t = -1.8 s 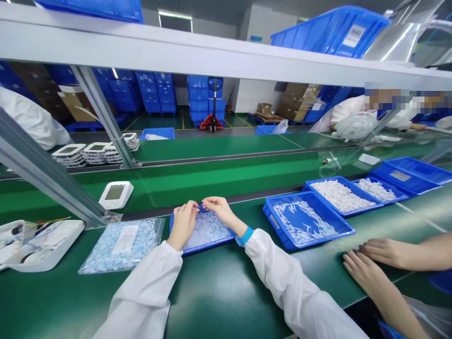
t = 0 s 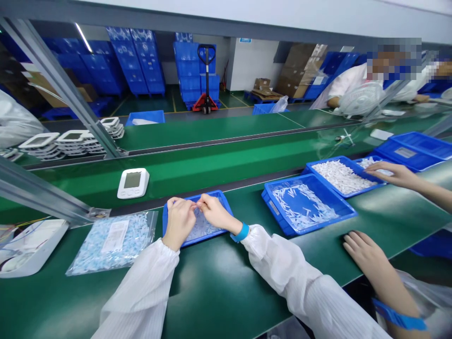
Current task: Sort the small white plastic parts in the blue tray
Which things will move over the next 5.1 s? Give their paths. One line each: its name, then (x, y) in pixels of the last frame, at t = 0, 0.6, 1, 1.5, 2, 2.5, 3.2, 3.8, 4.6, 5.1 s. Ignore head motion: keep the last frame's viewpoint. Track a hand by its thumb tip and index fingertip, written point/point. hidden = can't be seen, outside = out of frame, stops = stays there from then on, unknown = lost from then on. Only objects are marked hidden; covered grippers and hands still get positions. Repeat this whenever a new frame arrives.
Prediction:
left hand: (191, 206)/(196, 210) (193, 203)/(197, 202) (194, 203)/(197, 201) (189, 207)/(194, 210) (190, 209)/(196, 213) (191, 206)/(196, 208) (190, 201)/(193, 201) (191, 205)/(197, 207) (190, 207)/(197, 205) (191, 211)/(193, 208)
right hand: (199, 203)/(200, 208) (197, 196)/(201, 203) (199, 197)/(202, 207) (199, 204)/(200, 210) (201, 206)/(198, 212) (198, 202)/(200, 210) (196, 200)/(194, 202) (199, 200)/(200, 205) unknown

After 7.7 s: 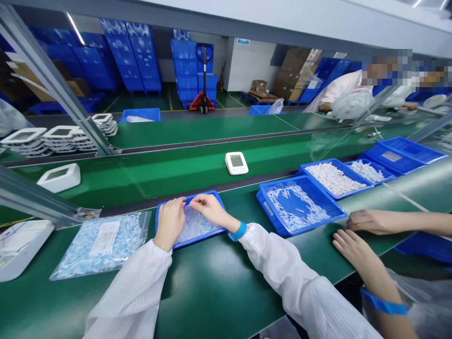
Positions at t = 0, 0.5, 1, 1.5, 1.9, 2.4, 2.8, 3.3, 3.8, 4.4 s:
left hand: (183, 203)/(187, 199) (188, 205)/(192, 206) (188, 204)/(191, 203) (189, 205)/(191, 206) (189, 206)/(192, 208) (189, 208)/(192, 212) (189, 208)/(192, 211) (189, 206)/(192, 204) (189, 205)/(192, 203) (189, 210)/(194, 214)
right hand: (190, 203)/(190, 206) (193, 200)/(192, 205) (193, 201)/(192, 205) (194, 202)/(195, 207) (194, 202)/(195, 208) (198, 209)/(195, 211) (194, 206)/(196, 210) (193, 203)/(195, 208) (193, 199)/(197, 206) (194, 206)/(195, 215)

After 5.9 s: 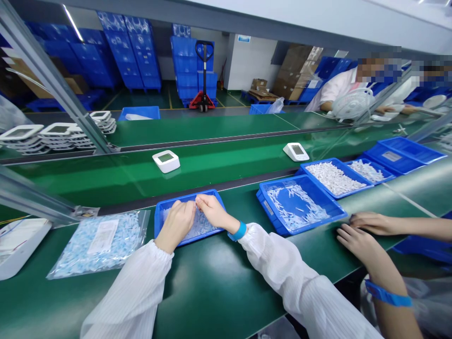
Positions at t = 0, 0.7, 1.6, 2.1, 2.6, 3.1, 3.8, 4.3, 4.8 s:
right hand: (195, 198)/(202, 208) (196, 198)/(200, 209) (194, 198)/(199, 209) (197, 193)/(201, 204) (196, 197)/(200, 204) (194, 197)/(202, 205) (194, 196)/(198, 202) stops

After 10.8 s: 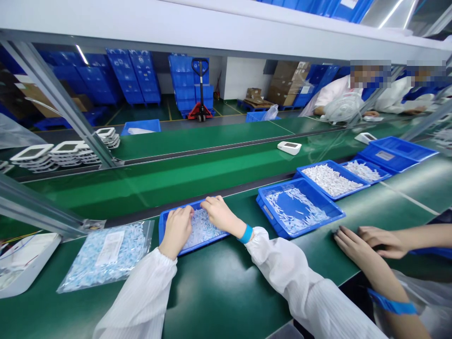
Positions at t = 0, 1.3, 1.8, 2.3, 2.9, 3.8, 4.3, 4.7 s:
right hand: (208, 209)/(202, 211) (196, 209)/(197, 209) (196, 208)/(197, 209) (196, 209)/(197, 211) (196, 209)/(194, 212) (201, 202)/(201, 209) (199, 203)/(202, 212) (198, 206)/(199, 212)

